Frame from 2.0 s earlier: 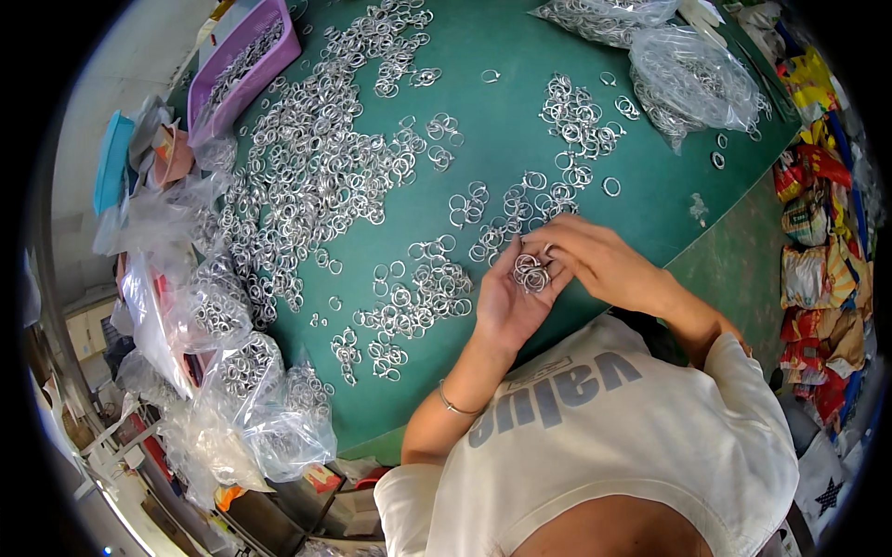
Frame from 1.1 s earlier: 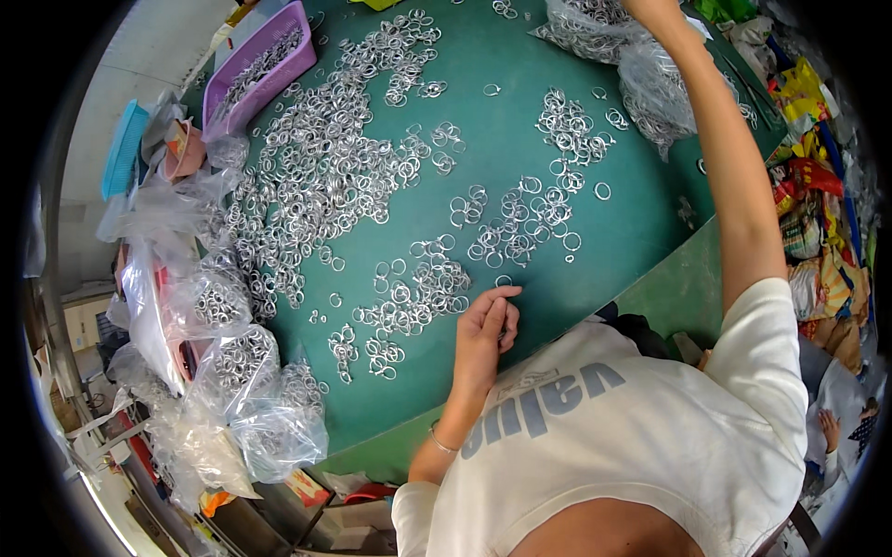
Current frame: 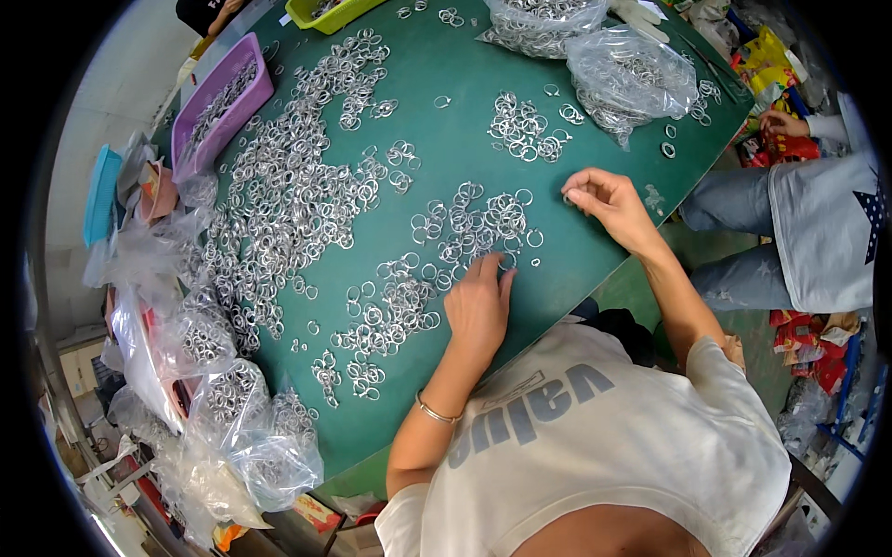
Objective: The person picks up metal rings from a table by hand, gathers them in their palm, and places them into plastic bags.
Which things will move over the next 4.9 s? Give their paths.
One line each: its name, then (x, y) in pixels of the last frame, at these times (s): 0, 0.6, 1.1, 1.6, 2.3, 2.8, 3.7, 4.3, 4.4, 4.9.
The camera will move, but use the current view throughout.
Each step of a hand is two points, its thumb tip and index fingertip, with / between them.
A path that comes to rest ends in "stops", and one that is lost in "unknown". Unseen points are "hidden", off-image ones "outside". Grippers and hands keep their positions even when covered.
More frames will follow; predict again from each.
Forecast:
handful of silver rings: hidden hidden (400, 392) (384, 427) (339, 471) (309, 499) hidden hidden hidden hidden
few silver rings: (569, 198) (505, 268) (311, 321) (228, 411) hidden hidden hidden hidden hidden hidden
clump of silver rings: hidden hidden hidden hidden hidden hidden hidden (366, 280) (362, 282) (378, 266)
small clump of silver rings: hidden hidden hidden hidden hidden hidden (497, 213) (554, 160) stops
left hand: (509, 272)/(500, 261) (479, 271)/(492, 277) (396, 372)/(396, 363) (374, 408)/(365, 404) (351, 444)/(349, 439) (295, 504)/(277, 492) (378, 377)/(341, 356) (374, 282)/(358, 265) (361, 285)/(348, 261) (384, 267)/(367, 242)
right hand: (568, 198)/(563, 192) (516, 268)/(493, 258) (300, 314)/(304, 326) (223, 414)/(233, 411) (247, 428)/(254, 425) (377, 368)/(379, 371) (511, 256)/(504, 212) (567, 150)/(548, 137) (573, 154)/(555, 141) (572, 221)/(573, 206)

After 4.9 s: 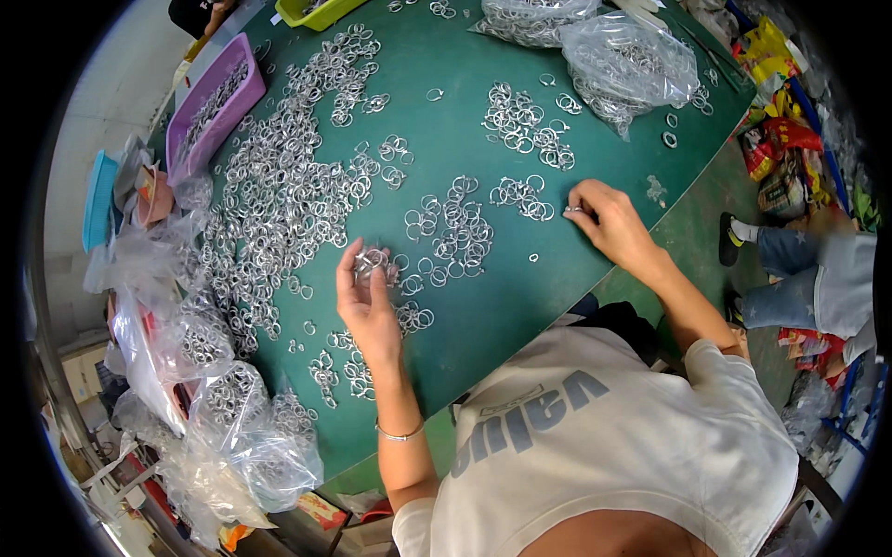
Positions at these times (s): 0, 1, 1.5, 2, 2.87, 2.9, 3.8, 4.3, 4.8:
handful of silver rings: hidden hidden hidden (464, 255) (497, 305) (496, 302) hidden hidden (433, 225)
left hand: (378, 265)/(360, 240) (411, 240)/(401, 217) (474, 243)/(469, 229) (460, 250)/(470, 233) (480, 259)/(509, 270) (481, 262)/(506, 274) (468, 229)/(461, 220) (453, 222)/(449, 215) (455, 208)/(459, 206)
right hand: (571, 215)/(573, 199) (561, 162)/(558, 160) (548, 217)/(551, 202) (555, 189)/(560, 196) (509, 292)/(496, 279) (507, 283)/(494, 269) (517, 219)/(523, 218) (481, 191)/(480, 178) (493, 172)/(493, 185)

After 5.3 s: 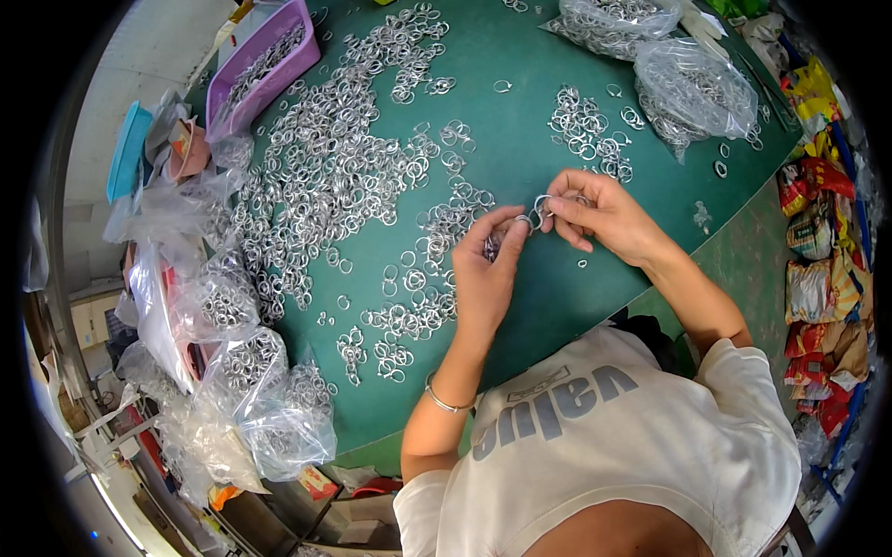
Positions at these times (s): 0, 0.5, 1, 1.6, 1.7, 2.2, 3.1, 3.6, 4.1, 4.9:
handful of silver rings: (492, 245) hidden hidden hidden hidden hidden hidden hidden hidden (488, 307)
linked silver rings: (535, 214) (541, 221) (541, 232) (542, 261) (543, 262) (544, 264) (547, 272) (548, 286) (535, 292) (516, 298)
left hand: (526, 226)/(524, 212) (535, 237)/(530, 225) (526, 247)/(529, 232) (522, 276)/(533, 259) (514, 283)/(532, 263) (523, 279)/(532, 271) (528, 293)/(536, 274) (528, 309)/(533, 293) (520, 299)/(525, 293) (515, 287)/(524, 295)
right hand: (553, 200)/(551, 210) (553, 214)/(552, 218) (550, 224)/(553, 226) (554, 250)/(553, 250) (554, 255)/(556, 253) (557, 257)/(559, 253) (552, 257)/(550, 261) (553, 277)/(559, 278) (538, 277)/(556, 278) (524, 268)/(539, 265)

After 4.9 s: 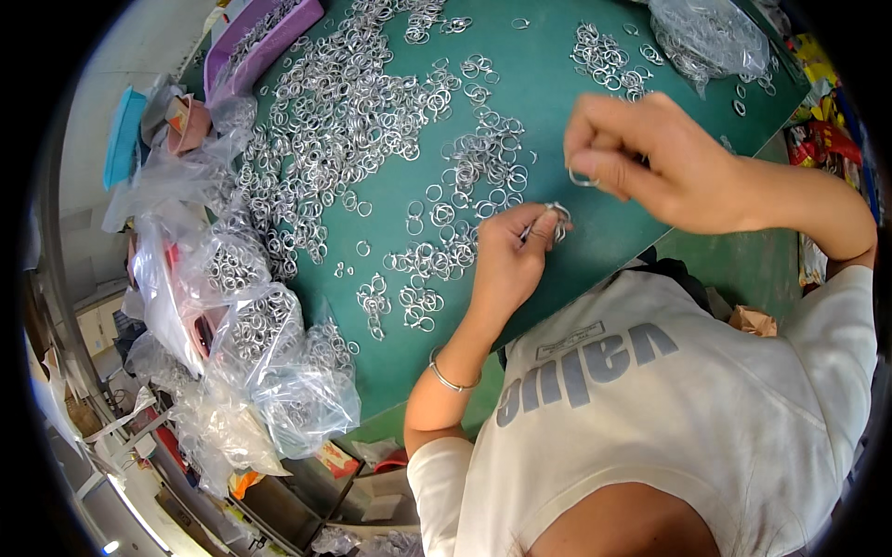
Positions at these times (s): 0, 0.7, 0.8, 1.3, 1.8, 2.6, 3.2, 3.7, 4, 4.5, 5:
linked silver rings: (557, 220) (566, 199) (569, 197) (569, 177) (554, 174) (566, 199) (577, 218) (580, 240) (580, 253) (584, 236) (581, 247)
left hand: (556, 208)/(565, 219) (549, 183)/(574, 194) (568, 194)/(579, 197) (565, 197)/(550, 180) (552, 193)/(545, 183) (555, 201)/(558, 217) (555, 210)/(562, 236) (559, 230)/(561, 258) (561, 232)/(561, 259) (567, 238)/(565, 254) (562, 235)/(574, 250)
right hand: (583, 162)/(595, 162) (560, 183)/(573, 182) (562, 178)/(574, 180) (574, 171)/(583, 188) (582, 141)/(560, 181) (578, 182)/(583, 201) (579, 211)/(587, 206) (584, 231)/(593, 229) (588, 248)/(596, 245) stops

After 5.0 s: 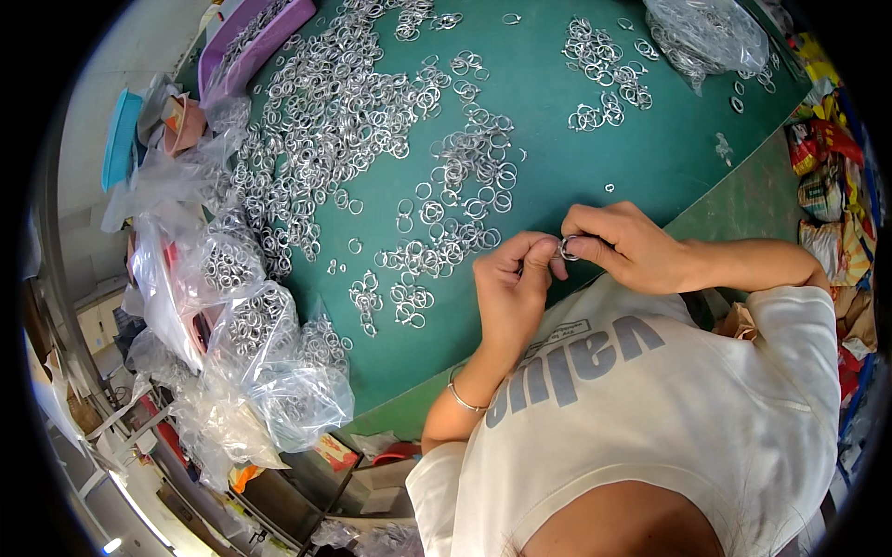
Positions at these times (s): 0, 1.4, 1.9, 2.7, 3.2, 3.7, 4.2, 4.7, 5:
linked silver rings: (567, 248) (563, 245) (572, 259) (587, 202) hidden hidden hidden hidden hidden
small pile of silver rings: (605, 110) (605, 110) (605, 110) (605, 110) (605, 110) (572, 152) (579, 149) stops
few silver rings: hidden hidden hidden hidden hidden hidden (636, 71) (641, 86) (619, 101)
left hand: (549, 236)/(561, 250) (549, 236)/(554, 235) (568, 264)/(570, 258) (543, 213)/(553, 218) (563, 193)/(569, 200) (551, 186)/(559, 188) (555, 178)/(561, 181) (559, 181)/(563, 184) (561, 185)/(567, 188)
right hand: (570, 245)/(580, 246) (570, 242)/(586, 268) (578, 265)/(604, 255) (591, 203)/(596, 218) (596, 203)/(613, 199) (582, 164)/(575, 137) (635, 70)/(632, 82) (641, 68)/(622, 78) (623, 96)/(616, 107)

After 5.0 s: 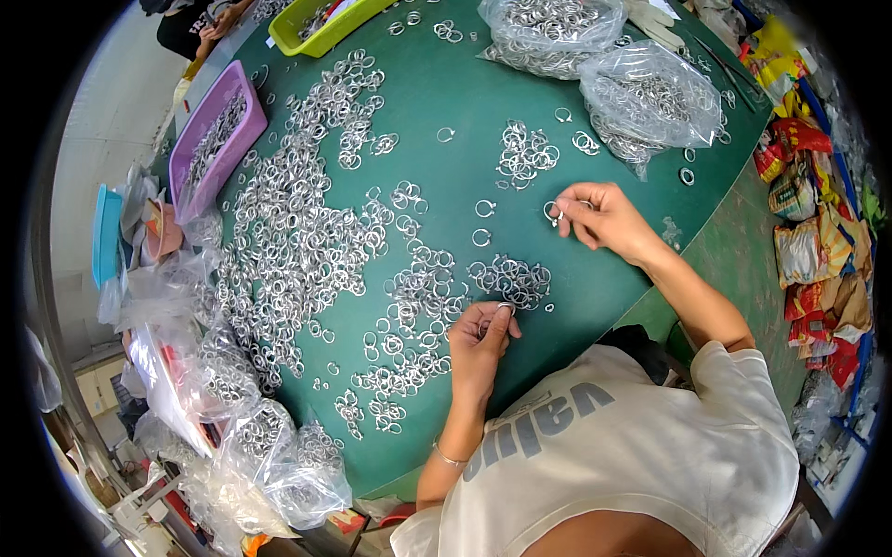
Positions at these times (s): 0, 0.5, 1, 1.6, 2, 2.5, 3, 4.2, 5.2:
handful of silver rings: hidden hidden (497, 334) (485, 319) (482, 320) (478, 321) (483, 327) (456, 318) hidden
few silver rings: (556, 212) (554, 212) (546, 252) (540, 230) hidden hidden hidden hidden hidden
silver ring with screw: (481, 237) (481, 237) (481, 237) (481, 237) (481, 237) (481, 237) (497, 235) (487, 142) hidden
left hand: (504, 309)/(511, 309) (494, 303)/(509, 291) (488, 298)/(517, 285) (477, 282)/(502, 277) (481, 283)/(504, 280) (472, 280)/(495, 271) (477, 289)/(490, 278) (447, 284)/(459, 268) (479, 304)/(477, 286)
right hand: (560, 207)/(555, 217) (563, 215)/(573, 198) (540, 245)/(546, 235) (534, 211)/(530, 233) outside (491, 227)/(494, 209) (499, 240)/(500, 224) (466, 127)/(466, 132) (389, 195)/(386, 186)

